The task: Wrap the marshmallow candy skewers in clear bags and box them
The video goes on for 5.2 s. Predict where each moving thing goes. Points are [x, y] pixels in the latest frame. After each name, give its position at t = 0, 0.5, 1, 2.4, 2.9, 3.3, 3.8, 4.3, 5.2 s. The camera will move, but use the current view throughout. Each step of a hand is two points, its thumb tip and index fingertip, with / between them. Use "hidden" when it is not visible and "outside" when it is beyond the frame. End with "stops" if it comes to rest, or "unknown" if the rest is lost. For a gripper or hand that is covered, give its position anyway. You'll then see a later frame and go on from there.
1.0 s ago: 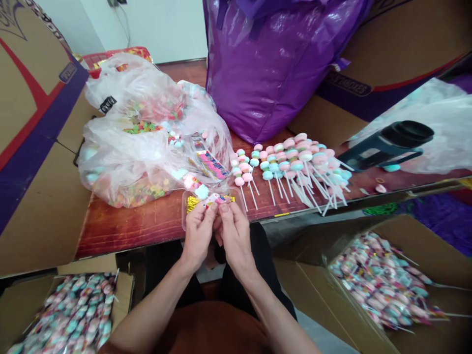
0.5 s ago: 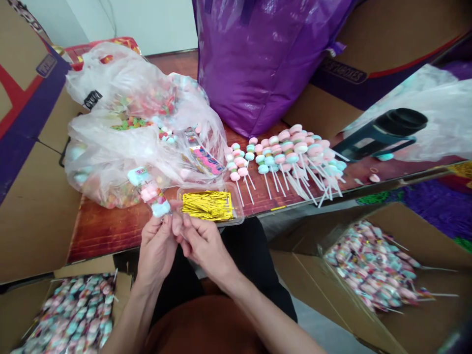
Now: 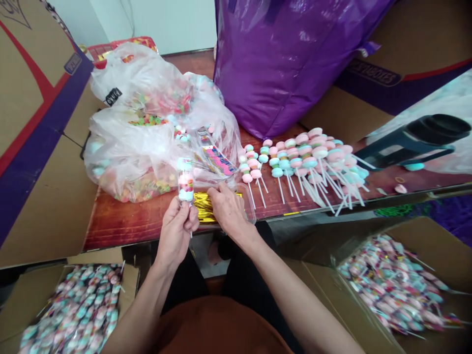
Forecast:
bagged blue and pink marshmallow skewer: [186, 182] [189, 178] [221, 178] [227, 177] [216, 188] [239, 186] [232, 178] [464, 271] hidden
gold twist tie: hidden [221, 196] [226, 196] [228, 199] [242, 194] [233, 206] [244, 203] hidden hidden
left hand: [194, 200]/[188, 210] [192, 194]/[185, 194] [217, 202]/[209, 202] [228, 197]/[221, 201] [209, 185]/[233, 196] [229, 200]/[239, 211] [251, 205]/[258, 205] [233, 164]/[237, 168] [246, 149]/[247, 149]
right hand: [216, 196]/[210, 198] [227, 194]/[223, 196] [219, 200]/[218, 204] [233, 208]/[220, 204] [240, 199]/[233, 204] [243, 210]/[235, 214] [249, 211]/[238, 219] [385, 251]/[373, 247] [267, 181]/[259, 184]

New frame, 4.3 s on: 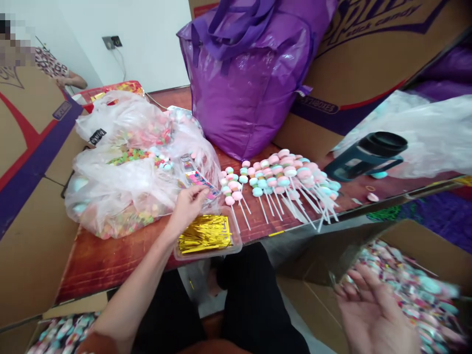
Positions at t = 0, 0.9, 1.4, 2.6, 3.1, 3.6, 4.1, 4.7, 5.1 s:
pink marshmallow skewer: [235, 188] [235, 186] [235, 190] [245, 199] [252, 207] stops
clear printed candy bag: hidden hidden hidden hidden [191, 174] [190, 175] [208, 216] [208, 227] [203, 230]
left hand: [211, 192]/[216, 194] [226, 173]/[228, 172] [228, 176]/[230, 179] [217, 186]/[220, 176] [194, 173]/[189, 169] [187, 170]/[189, 171] [213, 215]/[209, 212] [205, 225]/[203, 226] [208, 228]/[201, 224]
right hand: [363, 271]/[354, 267] [247, 204]/[240, 207] [247, 206]/[240, 207] [256, 220]/[249, 218] [256, 234]/[258, 226] [237, 234]/[233, 226] [217, 215]/[215, 219] [219, 231]/[222, 245] [227, 236]/[235, 253]

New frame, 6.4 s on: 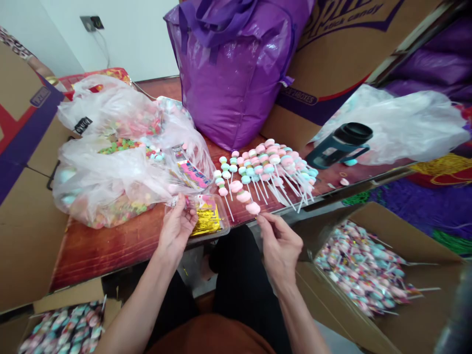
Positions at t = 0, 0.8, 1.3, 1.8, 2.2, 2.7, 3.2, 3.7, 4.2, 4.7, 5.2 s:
pink marshmallow skewer: [244, 197] [228, 213] [225, 216] [224, 214] [219, 217] [215, 212] [215, 210] [210, 208] [203, 204] [201, 202] [198, 199]
clear printed candy bag: [192, 202] [191, 201] [188, 201] [191, 198] [193, 201] [196, 199] stops
left hand: [185, 193]/[183, 199] [185, 192]/[182, 198] [184, 191]/[181, 195] [190, 189]/[188, 193] [195, 192]/[194, 197] [207, 199]/[204, 198] [208, 201]/[208, 202] [209, 201]/[212, 201] [209, 200]/[215, 207] [209, 199]/[214, 206] [207, 197]/[214, 199]
right hand: [260, 217]/[256, 218] [254, 234]/[249, 232] [249, 235]/[245, 238] [246, 230]/[243, 235] [243, 229]/[241, 234] [238, 229]/[234, 234] [237, 227]/[233, 234] [228, 227]/[225, 239] [220, 223]/[217, 233] [221, 220]/[216, 229] [221, 220]/[219, 229]

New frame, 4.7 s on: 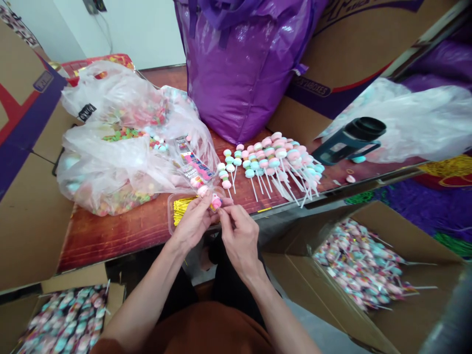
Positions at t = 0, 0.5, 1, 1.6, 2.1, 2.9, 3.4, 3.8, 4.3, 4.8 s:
pink marshmallow skewer: [206, 193] [203, 189] [199, 188] [176, 190] [172, 185] [168, 180] [169, 179] [169, 178] [180, 174] [203, 178]
clear printed candy bag: [204, 190] [203, 189] [199, 188] [176, 190] [172, 185] [168, 180] [169, 179] [169, 178] [180, 174] [203, 178]
left hand: [214, 189]/[219, 196] [213, 187]/[219, 189] [217, 192]/[220, 195] [190, 208]/[196, 200] [175, 201]/[173, 204] [170, 195]/[166, 199] [172, 195]/[165, 196] [174, 194]/[166, 196] [183, 194]/[176, 196] [199, 195]/[195, 200]
right hand: [225, 210]/[220, 219] [225, 210]/[223, 220] [221, 218]/[220, 231] [194, 209]/[195, 229] [200, 202]/[195, 204] [205, 202]/[199, 201] [201, 199]/[197, 199] [195, 202]/[190, 203] [197, 189]/[201, 184] [205, 198]/[204, 203]

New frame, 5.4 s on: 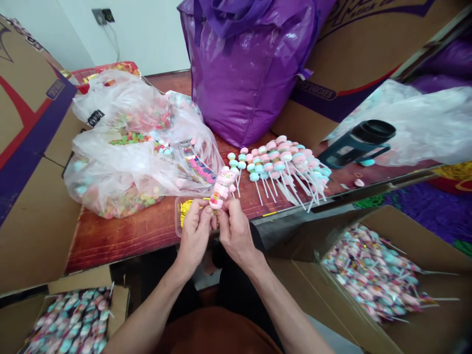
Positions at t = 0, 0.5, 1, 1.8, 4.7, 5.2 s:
pink marshmallow skewer: [222, 189] [216, 185] [222, 185] [292, 217] hidden hidden
clear printed candy bag: [222, 189] [216, 185] [222, 185] [292, 217] hidden hidden
gold twist tie: [215, 209] [214, 203] [217, 204] [295, 246] hidden hidden
left hand: [215, 206]/[214, 211] [219, 204]/[213, 208] [220, 205]/[217, 204] [304, 251]/[299, 242] [264, 226]/[264, 222] [269, 222]/[280, 220]
right hand: [220, 209]/[221, 215] [226, 212]/[212, 208] [224, 210]/[215, 214] [303, 268]/[287, 266] unknown

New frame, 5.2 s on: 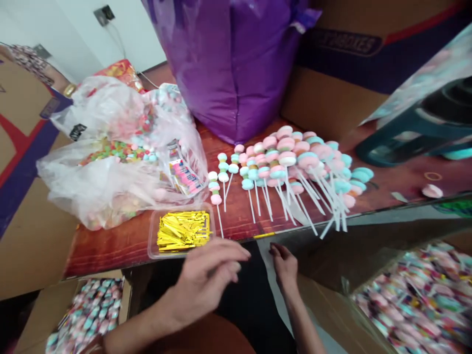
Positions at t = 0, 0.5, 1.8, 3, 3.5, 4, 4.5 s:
white, blue and pink marshmallow skewer: [214, 187] [214, 187] [214, 187] [212, 188] [214, 200] [214, 210] [202, 212]
clear printed candy bag: hidden [178, 170] [173, 202] [172, 199] [172, 190] [171, 192] [166, 194]
left hand: [233, 263]/[250, 260] [178, 171]/[177, 168] [166, 204]/[172, 202] [163, 190]/[166, 195] [163, 182]/[164, 188] [163, 183]/[167, 188] [163, 185]/[173, 185]
right hand: [274, 242]/[271, 244] [226, 258]/[221, 255] [192, 209]/[194, 217] [223, 210]/[222, 214] [234, 222]/[234, 224] [244, 242]/[240, 243] [228, 238]/[225, 241]

